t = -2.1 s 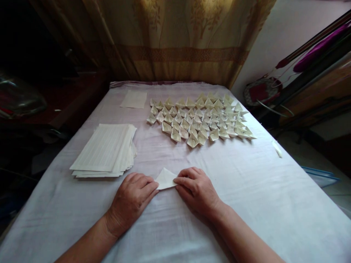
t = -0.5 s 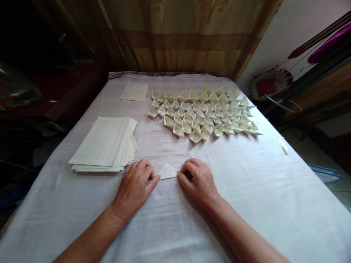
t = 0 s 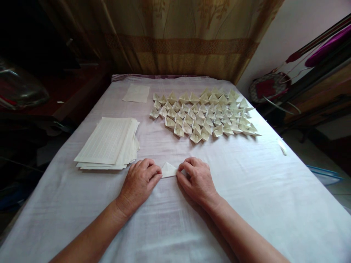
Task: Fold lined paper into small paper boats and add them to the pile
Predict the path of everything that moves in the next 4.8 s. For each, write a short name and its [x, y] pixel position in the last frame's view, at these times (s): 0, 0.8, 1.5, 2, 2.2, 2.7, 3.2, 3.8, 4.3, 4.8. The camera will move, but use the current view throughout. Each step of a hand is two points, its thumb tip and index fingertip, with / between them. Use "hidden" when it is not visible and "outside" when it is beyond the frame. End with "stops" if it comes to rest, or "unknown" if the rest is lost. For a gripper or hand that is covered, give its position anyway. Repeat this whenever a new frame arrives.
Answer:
folded lined paper: [169, 171] [168, 171] [169, 169] [170, 169] [172, 169] [176, 173] [178, 176] [178, 179] [177, 179] [179, 183]
left hand: [160, 174]/[160, 175] [153, 177]/[152, 179] [168, 173]/[166, 164] [167, 173]/[171, 163] [172, 174]/[173, 163] [175, 174]/[175, 175] [172, 179]/[180, 175] [173, 180]/[179, 179] [174, 179]/[180, 180] [175, 182]/[184, 182]
right hand: [179, 171]/[179, 173] [182, 170]/[184, 172] [182, 170]/[184, 171] [182, 172]/[182, 172] [184, 171]/[183, 173] [188, 169]/[184, 171] [188, 174]/[183, 179] [187, 179]/[182, 185] [186, 180]/[180, 186] [184, 181]/[183, 186]

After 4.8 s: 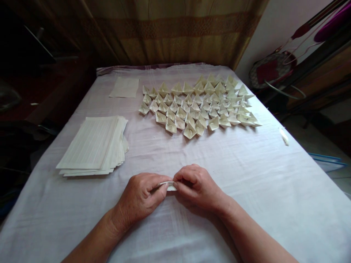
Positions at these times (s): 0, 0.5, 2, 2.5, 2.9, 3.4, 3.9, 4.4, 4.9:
folded lined paper: [170, 186] [170, 185] [166, 171] stops
left hand: [164, 186]/[175, 185] [166, 183]/[172, 185] [161, 177]/[162, 162] [154, 174]/[161, 173] [154, 179]/[164, 179] [149, 175]/[155, 173] [155, 177]/[155, 175] [151, 174]/[152, 175] [153, 174]/[155, 176]
right hand: [176, 182]/[174, 188] [176, 180]/[174, 188] [181, 168]/[180, 173] [183, 164]/[183, 170] [182, 164]/[182, 168] [182, 174]/[179, 168] stops

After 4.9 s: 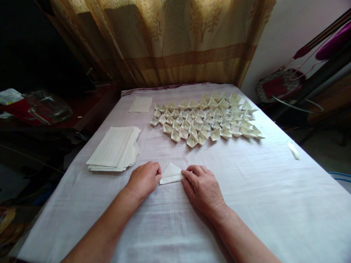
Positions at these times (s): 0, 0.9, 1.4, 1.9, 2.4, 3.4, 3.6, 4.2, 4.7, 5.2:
left hand: [158, 176]/[159, 177] [158, 175]/[159, 171] [158, 174]/[161, 171] [157, 180]/[161, 177] [155, 174]/[163, 177] [160, 169]/[162, 167] [161, 169]/[163, 167] [160, 171]/[164, 174] [164, 173]/[165, 173] [162, 172]/[163, 170]
right hand: [185, 178]/[182, 175] [184, 177]/[181, 175] [184, 178]/[181, 175] [183, 180]/[181, 175] [184, 176]/[181, 175] [185, 170]/[184, 175] [185, 170]/[185, 175] [189, 171]/[182, 172] [182, 174]/[182, 173] [182, 171]/[181, 175]

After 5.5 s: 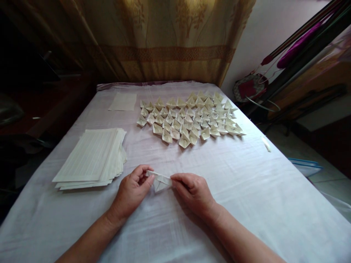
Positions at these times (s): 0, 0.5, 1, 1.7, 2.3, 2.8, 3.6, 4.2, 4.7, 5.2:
folded lined paper: [160, 181] [160, 181] [159, 176] [160, 177] [160, 178] [159, 181] [159, 187] stops
left hand: [153, 176]/[153, 173] [153, 176]/[156, 171] [162, 191]/[170, 185] [161, 193]/[170, 187] [164, 192]/[170, 188] [147, 179]/[152, 175] [144, 188]/[149, 186] [147, 188]/[148, 190] [147, 185]/[148, 187] [149, 184]/[149, 184]

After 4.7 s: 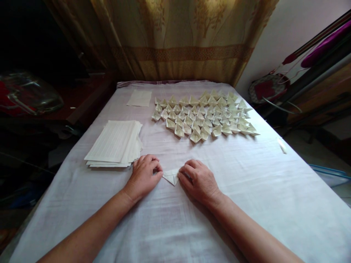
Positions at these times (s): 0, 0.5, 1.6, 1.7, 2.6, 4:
folded lined paper: [171, 176] [172, 176] [173, 176] [173, 174] [175, 169] [175, 167]
right hand: [181, 173]/[181, 175] [185, 170]/[181, 169] [187, 168]/[181, 169] [188, 169]/[181, 167] [188, 170]/[185, 169] [185, 170]/[184, 173]

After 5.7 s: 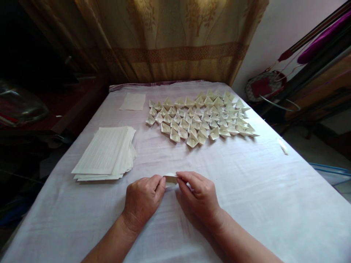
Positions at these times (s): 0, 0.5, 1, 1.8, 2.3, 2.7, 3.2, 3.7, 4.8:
folded lined paper: [171, 178] [168, 176] [169, 181] [174, 187] [173, 189] [168, 184] stops
left hand: [162, 178]/[159, 188] [163, 179]/[166, 187] [167, 181]/[169, 181] [168, 189]/[174, 183] [175, 197]/[173, 183] [169, 183]/[171, 180] [176, 192]/[172, 180] [172, 186]/[169, 183] [171, 179]/[168, 187]
right hand: [182, 179]/[174, 175] [179, 184]/[169, 182] [184, 179]/[177, 178] [181, 180]/[178, 180] [178, 179]/[178, 183] [177, 182]/[172, 185] [178, 180]/[177, 184] [176, 183]/[174, 189] [179, 180]/[179, 189]

